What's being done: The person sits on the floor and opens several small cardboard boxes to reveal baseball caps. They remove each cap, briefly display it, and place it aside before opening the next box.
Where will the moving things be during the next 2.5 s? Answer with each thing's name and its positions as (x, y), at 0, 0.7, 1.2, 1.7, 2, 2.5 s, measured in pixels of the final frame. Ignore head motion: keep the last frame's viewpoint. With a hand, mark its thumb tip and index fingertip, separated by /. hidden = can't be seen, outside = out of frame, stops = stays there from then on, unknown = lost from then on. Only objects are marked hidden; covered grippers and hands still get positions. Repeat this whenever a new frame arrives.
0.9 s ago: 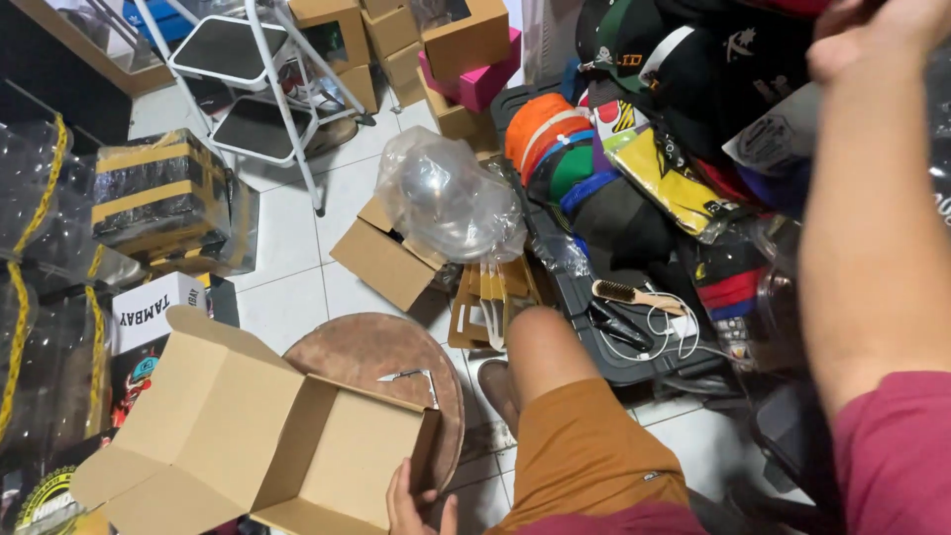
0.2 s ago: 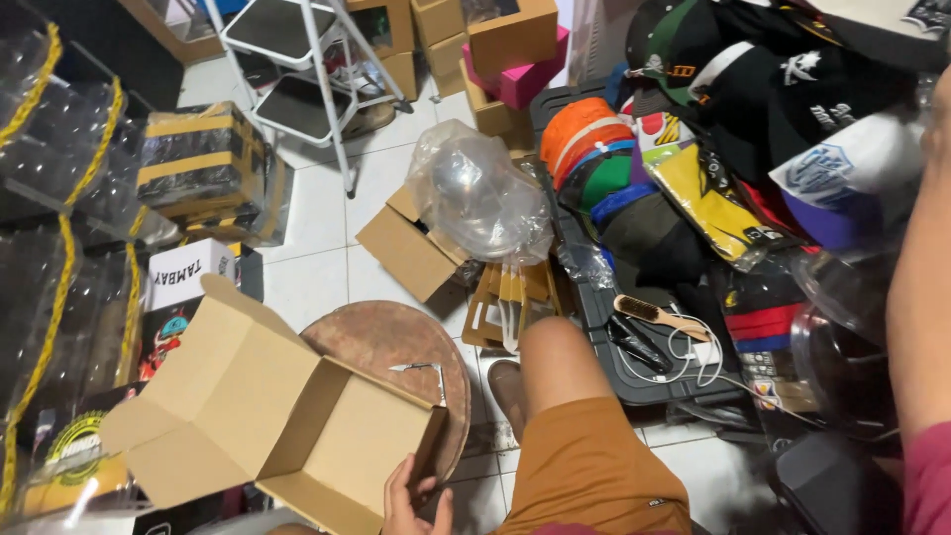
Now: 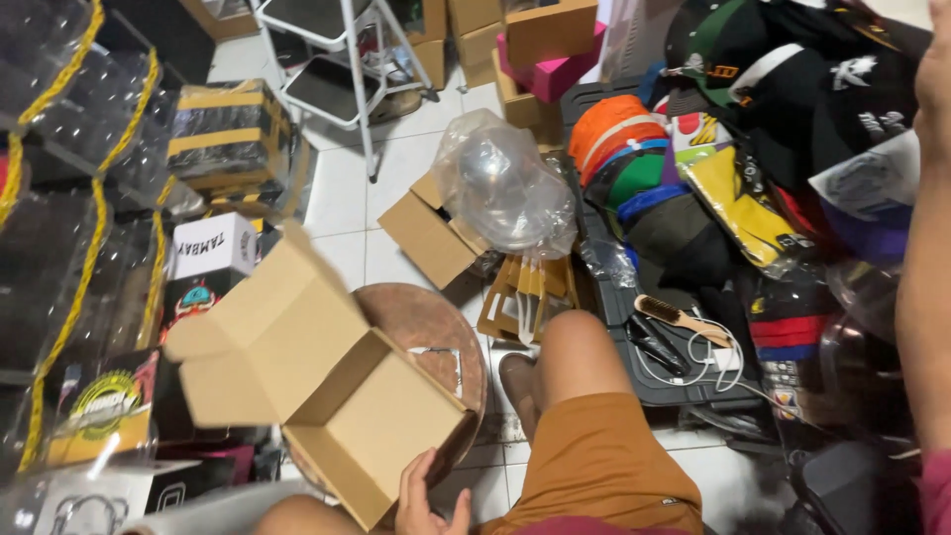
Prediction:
brown cardboard Street Hustler box: (330, 386) (338, 375) (334, 367) (376, 411) (393, 416) (392, 439)
left hand: (463, 497)/(432, 456) (415, 482)/(414, 462) (410, 485)/(408, 473) (352, 457)/(323, 458) (355, 484)/(338, 464) outside/(252, 499)
right hand: outside/(914, 3) (379, 280)/(392, 276) (422, 348)/(429, 346) (435, 365)/(437, 359) (456, 382)/(447, 361) (456, 376)/(429, 343)

